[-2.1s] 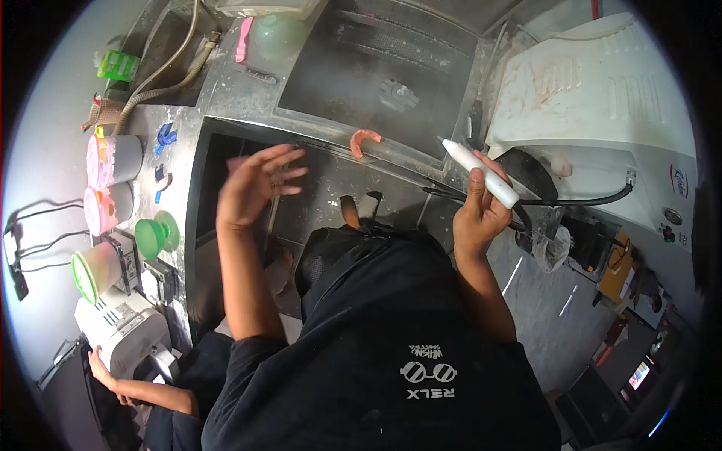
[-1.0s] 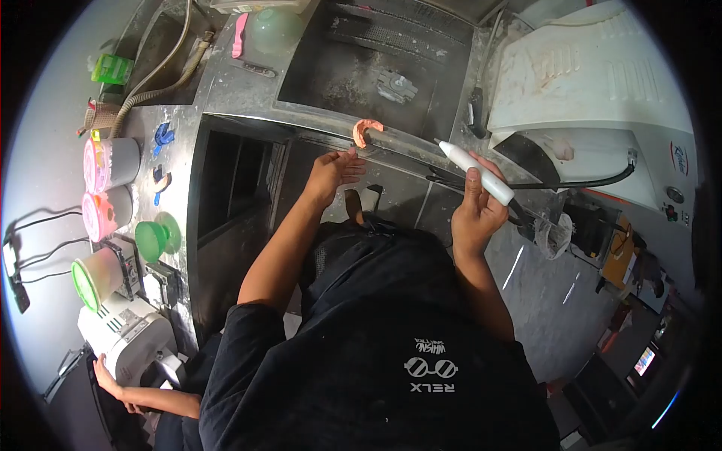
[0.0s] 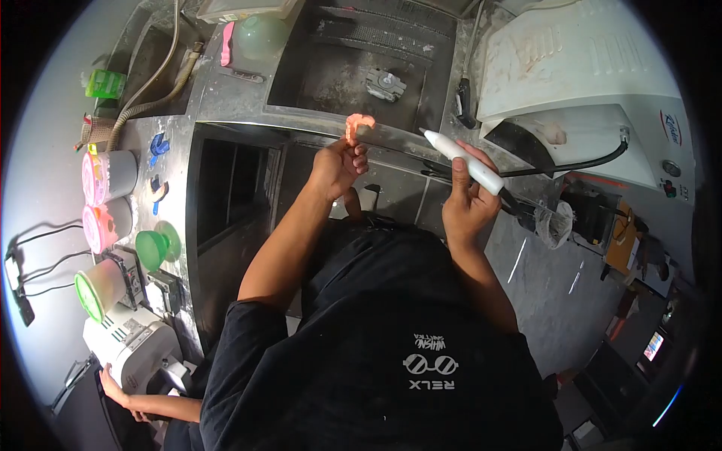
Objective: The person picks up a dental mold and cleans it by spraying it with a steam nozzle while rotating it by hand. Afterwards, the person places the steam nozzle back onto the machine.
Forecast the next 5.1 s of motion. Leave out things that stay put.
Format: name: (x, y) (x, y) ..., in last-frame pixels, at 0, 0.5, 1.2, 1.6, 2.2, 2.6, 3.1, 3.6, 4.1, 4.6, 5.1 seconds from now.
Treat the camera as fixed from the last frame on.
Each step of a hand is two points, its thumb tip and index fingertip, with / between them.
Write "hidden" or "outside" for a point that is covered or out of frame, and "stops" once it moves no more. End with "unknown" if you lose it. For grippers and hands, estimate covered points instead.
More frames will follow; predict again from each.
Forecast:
pink dental mold: (358, 124) (416, 104) (425, 113) (424, 115) (391, 102) (350, 54) (357, 79) (388, 95) (416, 112) (422, 119) (423, 124)
white steam nozzle with black hose: (464, 161) (473, 161) (479, 163) (489, 166) (535, 168) (528, 163) (523, 164) (518, 164) (496, 167) (494, 171) (491, 174)
left hand: (347, 134)/(354, 138) (409, 123)/(415, 130) (417, 130)/(424, 140) (410, 131)/(421, 144) (342, 112)/(389, 101) (310, 65)/(347, 45) (355, 83)/(361, 70) (388, 116)/(385, 101) (397, 131)/(407, 126) (401, 138)/(410, 133) (402, 141)/(412, 137)
right hand: (460, 157)/(466, 144) (470, 158)/(480, 140) (473, 158)/(483, 144) (486, 161)/(497, 147) (540, 165)/(541, 151) (534, 159)/(534, 146) (527, 159)/(528, 146) (519, 161)/(524, 147) (493, 165)/(502, 148) unknown

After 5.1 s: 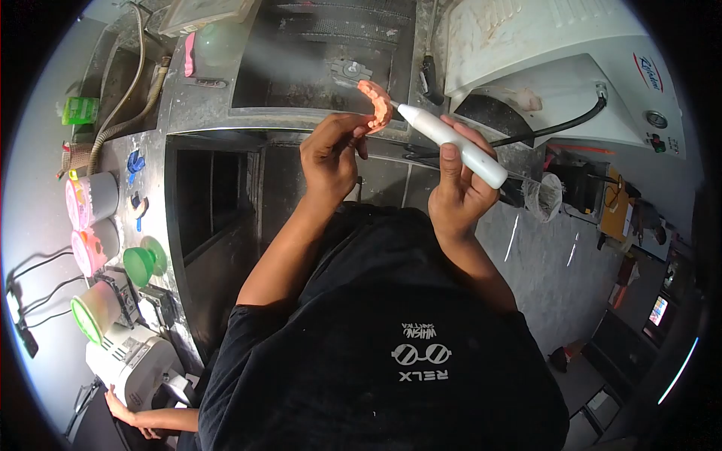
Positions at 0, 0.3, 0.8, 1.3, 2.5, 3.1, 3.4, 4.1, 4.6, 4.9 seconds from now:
pink dental mold: (379, 103) (378, 103) (378, 103) (372, 103) (380, 110) (389, 115) (391, 117) (386, 121) (390, 116) (394, 115)
white steam nozzle with black hose: (454, 143) (453, 145) (456, 149) (459, 153) (468, 168) (469, 164) (469, 165) (470, 173) (471, 167) (465, 164)
left hand: (358, 123)/(368, 117) (358, 124)/(368, 118) (356, 128)/(369, 119) (352, 123)/(359, 115) (353, 131)/(364, 120) (364, 132)/(374, 128) (363, 136)/(373, 132) (348, 147)/(372, 132) (359, 145)/(383, 129) (368, 150)/(393, 130)

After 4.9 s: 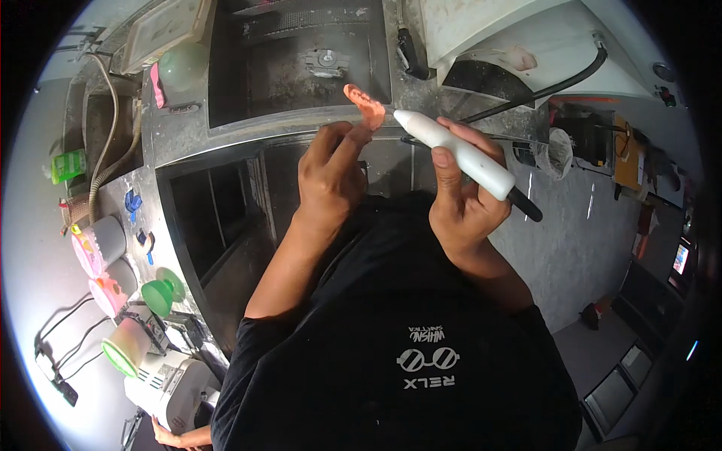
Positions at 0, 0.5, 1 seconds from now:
pink dental mold: (368, 106) (371, 105) (371, 122)
white steam nozzle with black hose: (456, 152) (477, 148) (563, 72)
left hand: (349, 149)/(369, 124) (352, 140)/(372, 122) (362, 148)/(372, 140)
right hand: (438, 143)/(455, 126) (474, 142)/(486, 127) (560, 71)/(560, 68)

